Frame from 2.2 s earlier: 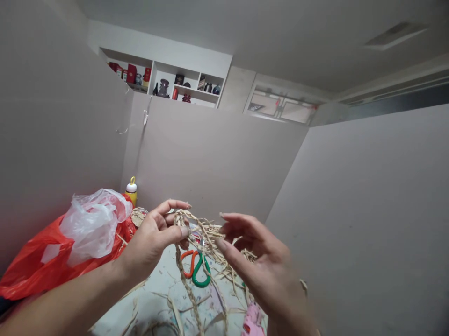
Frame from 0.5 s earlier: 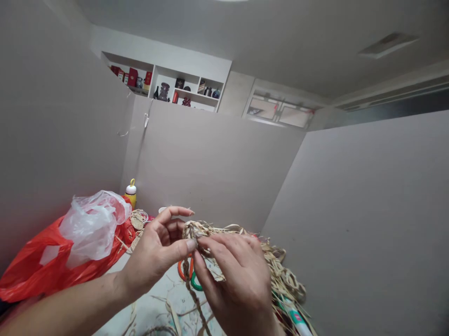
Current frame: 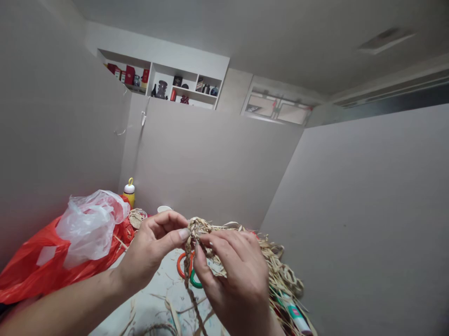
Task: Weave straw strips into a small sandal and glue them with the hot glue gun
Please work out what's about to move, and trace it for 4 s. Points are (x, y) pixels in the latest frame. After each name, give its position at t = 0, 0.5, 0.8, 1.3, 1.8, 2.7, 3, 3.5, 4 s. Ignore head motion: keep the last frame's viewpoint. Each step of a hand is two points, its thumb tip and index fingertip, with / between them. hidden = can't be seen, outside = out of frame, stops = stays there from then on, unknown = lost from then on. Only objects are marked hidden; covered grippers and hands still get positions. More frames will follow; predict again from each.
braided straw sandal piece with trailing braid: (197, 231) (195, 228) (202, 238) (205, 244) (208, 249) (200, 233) (209, 242) (213, 248) (216, 250)
left hand: (192, 230)/(191, 230) (188, 225)/(186, 226) (198, 238)/(196, 237) (202, 244)/(200, 245) (206, 250)/(201, 251) (193, 228)/(192, 230) (201, 241)/(198, 242) (204, 241)/(199, 240) (209, 247)/(207, 250)
right hand: (203, 242)/(197, 244) (228, 244)/(226, 242) (210, 240)/(204, 235) (206, 248)/(210, 253) (205, 261)/(213, 255) (207, 252)/(193, 243) (227, 237)/(215, 228) (221, 237)/(221, 246) (223, 232)/(222, 239)

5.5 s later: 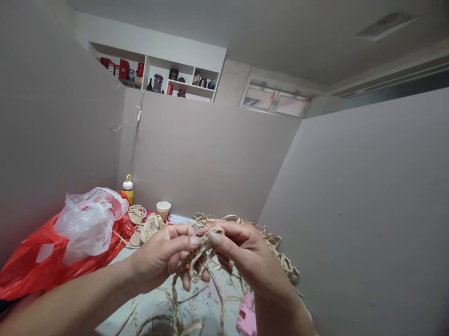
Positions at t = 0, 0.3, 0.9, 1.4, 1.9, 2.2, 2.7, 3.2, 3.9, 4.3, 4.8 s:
braided straw sandal piece with trailing braid: (204, 246) (203, 245) (202, 233) (202, 230) (202, 230) (203, 232) (205, 235) (216, 221) (195, 226) (199, 233) (214, 255)
left hand: (205, 241)/(207, 246) (201, 238)/(203, 245) (198, 231)/(195, 237) (200, 231)/(199, 237) (200, 234)/(194, 234) (201, 235)/(193, 234) (203, 237)/(197, 239) (182, 209)/(182, 222) (194, 221)/(195, 225) (199, 229)/(194, 233) (213, 245)/(212, 249)
right hand: (206, 235)/(193, 238) (204, 236)/(195, 241) (212, 224)/(201, 233) (200, 234)/(207, 245) (198, 240)/(200, 234) (200, 244)/(205, 240) (206, 225)/(198, 236) (224, 205)/(222, 218) (195, 205)/(199, 222) (199, 212)/(199, 228) (221, 258)/(211, 235)

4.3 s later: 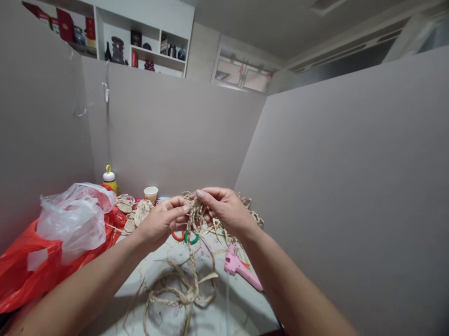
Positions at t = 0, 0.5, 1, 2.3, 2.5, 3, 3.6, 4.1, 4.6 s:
braided straw sandal piece with trailing braid: (196, 210) (210, 225) (213, 225) (204, 214) (207, 217) (201, 212) (168, 177) (202, 216) (213, 215)
left hand: (196, 207)/(191, 211) (208, 217)/(208, 220) (210, 220)/(208, 225) (202, 211)/(199, 205) (202, 210)/(198, 203) (196, 203)/(195, 203) (157, 183)/(159, 179) (199, 236)/(208, 233) (172, 193)/(171, 209)
right hand: (194, 192)/(194, 205) (216, 225)/(205, 210) (219, 226)/(213, 214) (212, 216)/(217, 231) (214, 218)/(220, 234) (214, 214)/(212, 229) (244, 185)/(250, 194) (205, 204)/(198, 212) (215, 200)/(208, 206)

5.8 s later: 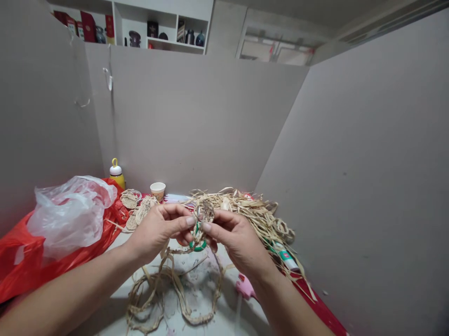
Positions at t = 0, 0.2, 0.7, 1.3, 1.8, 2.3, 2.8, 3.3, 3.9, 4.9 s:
braided straw sandal piece with trailing braid: (202, 222) (202, 223) (201, 226) (198, 235) (190, 237) (189, 241) (193, 236) (188, 257) (184, 234) (186, 229)
left hand: (199, 220)/(192, 223) (200, 221)/(194, 224) (200, 226)/(193, 213) (197, 215)/(197, 223) (189, 212)/(184, 229) (188, 211)/(182, 229) (191, 213)/(183, 230) (193, 227)/(180, 238) (179, 196)/(173, 216) (189, 220)/(183, 223)
right hand: (200, 224)/(201, 230) (198, 225)/(196, 227) (203, 218)/(198, 240) (194, 228)/(192, 240) (187, 241)/(195, 268) (189, 240)/(188, 260) (182, 243)/(181, 273) (174, 265)/(173, 308) (181, 246)/(183, 275) (215, 221)/(193, 230)

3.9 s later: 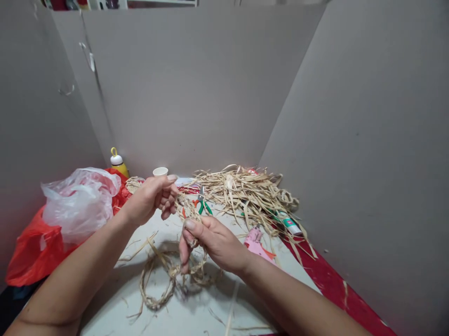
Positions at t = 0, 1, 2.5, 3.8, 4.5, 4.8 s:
braided straw sandal piece with trailing braid: (188, 211) (188, 206) (205, 209) (210, 200) (203, 202) (199, 199)
left hand: (179, 176)/(175, 196) (190, 197)/(185, 201) (201, 202)/(194, 206) (209, 208)/(204, 209) (208, 204)/(198, 205) (204, 209)/(195, 212)
right hand: (185, 222)/(190, 247) (216, 195)/(196, 207) (203, 204)/(206, 211) (207, 198)/(216, 201) (203, 194)/(205, 202) (204, 186)/(207, 197)

